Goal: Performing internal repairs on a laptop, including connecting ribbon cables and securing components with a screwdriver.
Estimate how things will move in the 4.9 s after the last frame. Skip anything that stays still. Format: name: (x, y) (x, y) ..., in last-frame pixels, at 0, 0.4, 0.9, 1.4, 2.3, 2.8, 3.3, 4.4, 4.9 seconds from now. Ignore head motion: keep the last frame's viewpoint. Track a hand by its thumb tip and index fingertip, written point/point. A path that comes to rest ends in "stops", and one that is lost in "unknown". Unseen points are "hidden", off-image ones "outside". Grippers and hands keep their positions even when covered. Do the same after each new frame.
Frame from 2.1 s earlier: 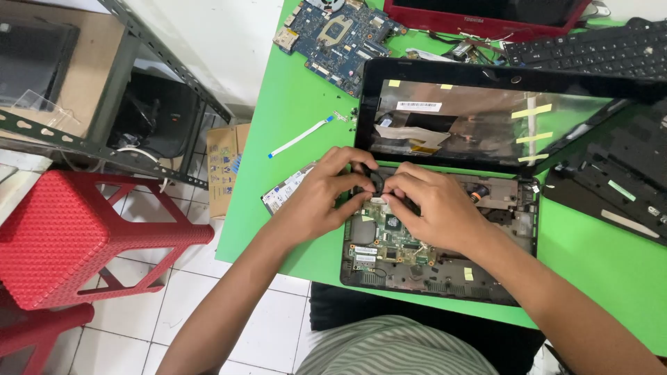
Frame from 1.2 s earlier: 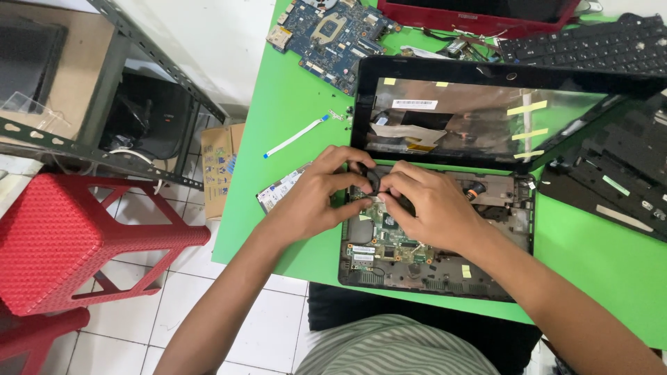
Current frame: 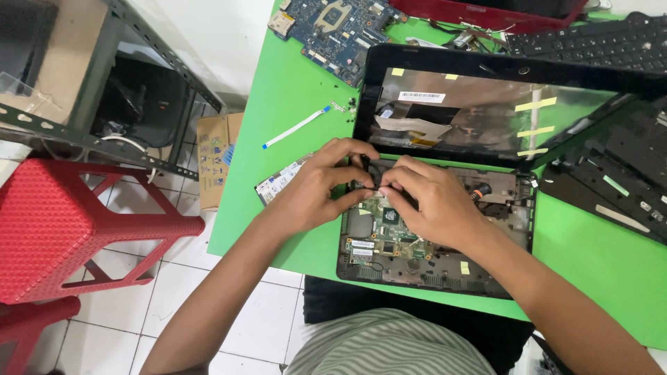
left hand: (373, 192)/(371, 186) (375, 194)/(372, 188) (373, 197)/(370, 189) (370, 197)/(374, 189) (373, 190)/(370, 188) (372, 190)/(370, 187) (371, 191)/(369, 187) (372, 194)/(369, 190) (376, 211)/(371, 191)
right hand: (388, 187)/(383, 189) (386, 199)/(383, 192) (388, 197)/(383, 191) (388, 201)/(384, 190) (388, 187)/(383, 189) stops

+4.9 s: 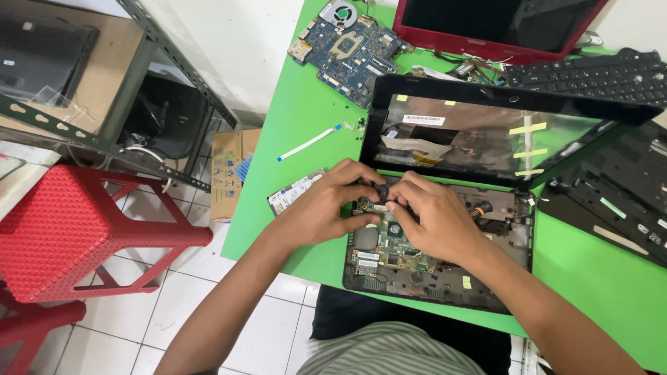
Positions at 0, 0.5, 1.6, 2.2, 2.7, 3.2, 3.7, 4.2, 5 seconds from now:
black display cable with connector: (381, 200) (383, 202) (381, 203) (383, 201) (388, 197) (400, 177) (399, 181) (395, 185) (386, 196)
left hand: (381, 222)/(376, 203) (375, 211)/(377, 205) (380, 208)/(377, 205) (377, 207)/(376, 200) (382, 200)/(383, 188) (401, 180)/(400, 178) (402, 188)/(401, 181) (395, 187)/(392, 186) (380, 186)/(359, 188)
right hand: (395, 204)/(393, 206) (388, 213)/(393, 206) (388, 207)/(382, 199) (397, 203)/(389, 199) (399, 200)/(391, 199) (410, 183)/(400, 181) (408, 185)/(401, 178) (404, 188)/(399, 182) (399, 197)/(401, 207)

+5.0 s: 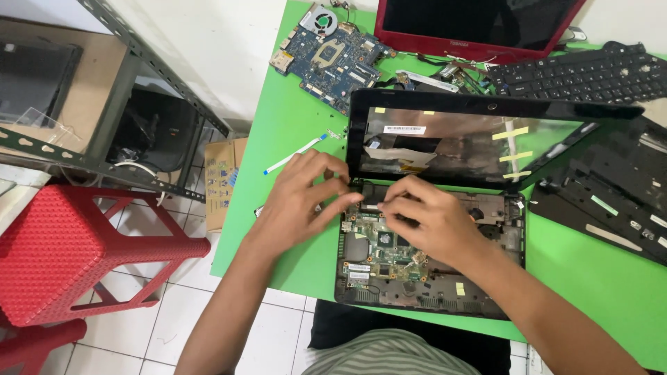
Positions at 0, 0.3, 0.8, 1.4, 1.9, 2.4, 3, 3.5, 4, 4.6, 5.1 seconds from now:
left hand: (363, 197)/(343, 201) (368, 211)/(357, 202) (365, 208)/(361, 205) (366, 210)/(360, 207) (363, 214)/(356, 209) (360, 216)/(356, 213) (364, 216)/(357, 214) (363, 216)/(356, 213) (364, 214)/(357, 214) (364, 215)/(357, 215) (364, 230)/(361, 217)

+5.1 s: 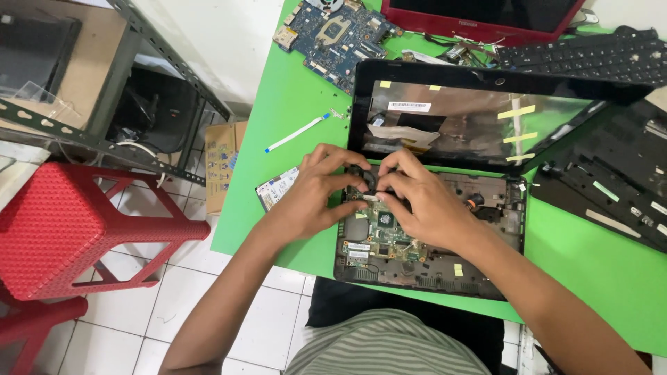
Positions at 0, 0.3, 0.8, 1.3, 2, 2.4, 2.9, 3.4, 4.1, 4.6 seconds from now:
left hand: (365, 209)/(362, 195) (367, 205)/(365, 193) (367, 202)/(366, 191) (365, 200)/(362, 195) (370, 198)/(364, 195) (377, 203)/(378, 189) (374, 192)/(374, 186) (373, 191)/(372, 189) (372, 187)/(372, 188) (370, 182)/(370, 188)
right hand: (384, 192)/(382, 195) (383, 192)/(383, 195) (377, 202)/(377, 196) (377, 199)/(377, 195) (383, 193)/(379, 191) (385, 187)/(380, 187) (384, 193)/(373, 181) (384, 184)/(379, 181) (387, 184)/(387, 187) (387, 188)/(379, 184)

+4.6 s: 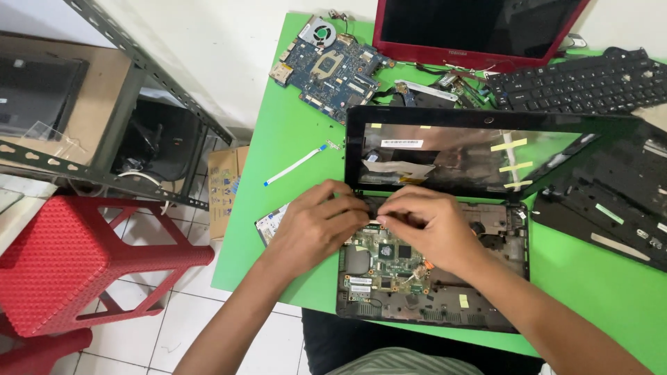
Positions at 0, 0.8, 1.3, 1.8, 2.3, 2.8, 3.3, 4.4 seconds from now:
right hand: (386, 219)/(378, 215) (384, 219)/(382, 222) (384, 219)/(381, 220) (385, 214)/(378, 222) (383, 225)/(373, 223) (379, 228)/(380, 237) (379, 221)/(386, 232) (381, 219)/(375, 209)

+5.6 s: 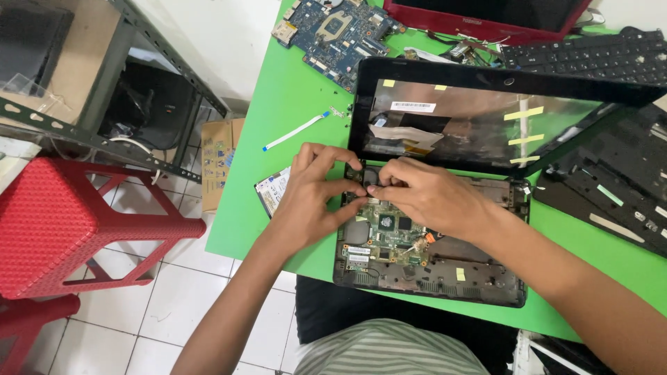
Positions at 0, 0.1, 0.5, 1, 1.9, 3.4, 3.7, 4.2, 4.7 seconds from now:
orange and black screwdriver: (481, 208) (481, 208) (481, 208) (481, 208) (481, 208) (481, 208) (481, 208) (470, 214) (460, 220)
left hand: (365, 202)/(359, 197) (365, 203)/(359, 198) (365, 201)/(361, 198) (370, 199)/(364, 198) (368, 199)/(363, 196) (369, 190)/(364, 190) (368, 189)/(360, 192) (368, 189)/(362, 192) (346, 173)/(365, 159)
right hand: (385, 191)/(381, 197) (387, 191)/(381, 197) (388, 207)/(386, 205) (388, 204)/(388, 206) (383, 203)/(379, 196) (404, 227)/(392, 220) (404, 228)/(391, 221) (409, 231)/(399, 228) (438, 239)/(440, 225)

